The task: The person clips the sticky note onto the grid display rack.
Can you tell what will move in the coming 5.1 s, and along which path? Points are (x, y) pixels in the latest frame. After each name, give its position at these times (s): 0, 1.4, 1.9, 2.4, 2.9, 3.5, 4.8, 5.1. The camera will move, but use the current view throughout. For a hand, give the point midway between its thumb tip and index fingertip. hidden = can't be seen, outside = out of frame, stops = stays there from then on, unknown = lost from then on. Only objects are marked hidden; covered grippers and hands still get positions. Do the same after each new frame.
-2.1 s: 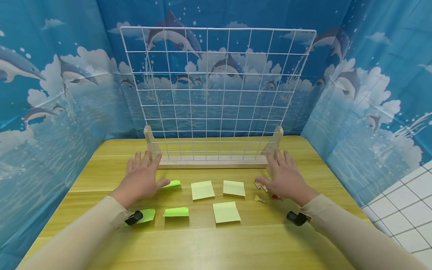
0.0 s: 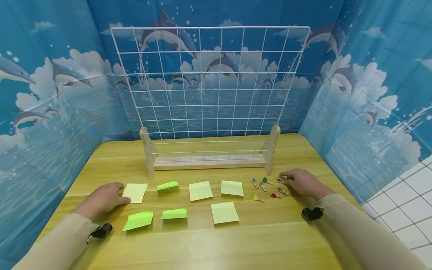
pale yellow sticky note: (134, 193) (137, 189) (146, 188) (146, 188) (145, 187) (140, 178) (160, 134) (161, 127)
clothespin with purple heart: (281, 181) (283, 180) (283, 180) (284, 180) (284, 178) (281, 170) (248, 159) (242, 159)
left hand: (134, 192) (136, 187) (142, 187) (147, 187) (145, 182) (138, 170) (157, 122) (156, 112)
right hand: (288, 179) (289, 183) (289, 182) (289, 182) (289, 180) (285, 172) (254, 159) (250, 158)

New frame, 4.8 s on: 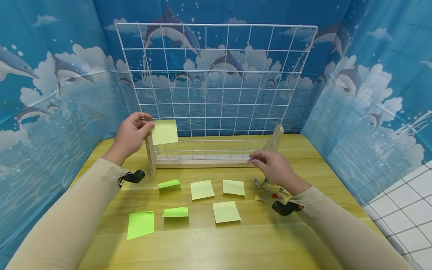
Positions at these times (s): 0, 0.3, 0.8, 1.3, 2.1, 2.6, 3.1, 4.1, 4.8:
pale yellow sticky note: (164, 132) (166, 125) (168, 118) stops
clothespin with purple heart: (251, 159) (245, 159) (238, 156) (228, 153) (193, 121) (185, 110) (179, 105) stops
left hand: (160, 120) (160, 110) (164, 103) stops
right hand: (257, 159) (252, 158) (244, 156) (234, 152) (201, 120) (192, 108) (186, 103) (183, 101) (182, 101)

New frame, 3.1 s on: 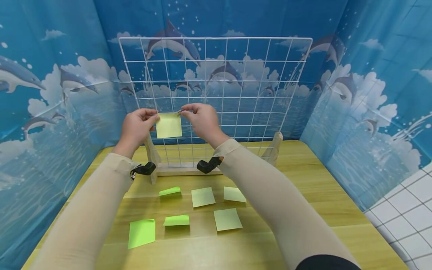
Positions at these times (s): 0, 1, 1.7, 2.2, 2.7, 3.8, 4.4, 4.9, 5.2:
right hand: (187, 110) (184, 109) (183, 109) (183, 108) (183, 108) (182, 109) (184, 108) (189, 112) (195, 118)

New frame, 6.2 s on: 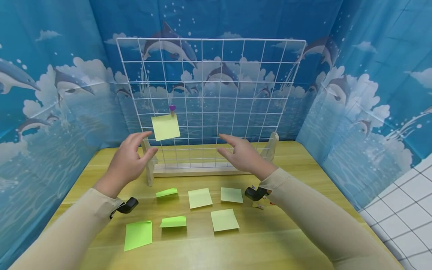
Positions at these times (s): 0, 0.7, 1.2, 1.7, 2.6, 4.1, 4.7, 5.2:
left hand: (162, 140) (169, 158) (173, 164) (173, 170) (171, 177) (171, 190) stops
right hand: (224, 141) (238, 156) (244, 163) (248, 167) (260, 178) (276, 184) (271, 185) (271, 186)

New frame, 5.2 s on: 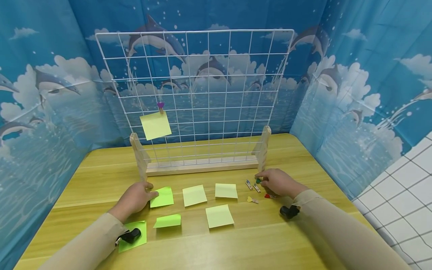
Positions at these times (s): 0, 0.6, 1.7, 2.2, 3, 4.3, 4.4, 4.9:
bright green sticky note: (162, 197) (162, 197) (158, 194) (161, 187) (168, 166) (181, 134) (182, 132) (181, 127)
clothespin with green heart: (259, 181) (259, 181) (261, 181) (260, 177) (256, 173) (252, 168) stops
left hand: (163, 190) (163, 191) (163, 180) (163, 174) (168, 155) (179, 118) (179, 115) (178, 110)
right hand: (265, 180) (265, 182) (266, 182) (265, 179) (260, 174) (257, 170) stops

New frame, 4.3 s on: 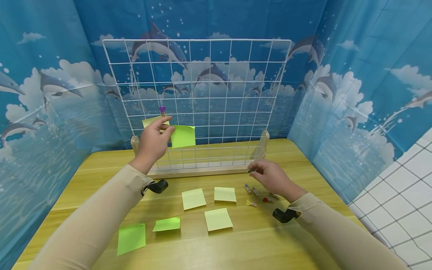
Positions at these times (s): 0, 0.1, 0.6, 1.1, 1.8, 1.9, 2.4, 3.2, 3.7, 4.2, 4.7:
bright green sticky note: (183, 137) (183, 135) (183, 130) stops
clothespin with green heart: (251, 171) (251, 171) (248, 171) (245, 170) (213, 138) (208, 133) (194, 122) (186, 113) stops
right hand: (256, 173) (256, 172) (254, 172) (251, 171) (221, 138) (216, 133) (201, 120) (193, 112) stops

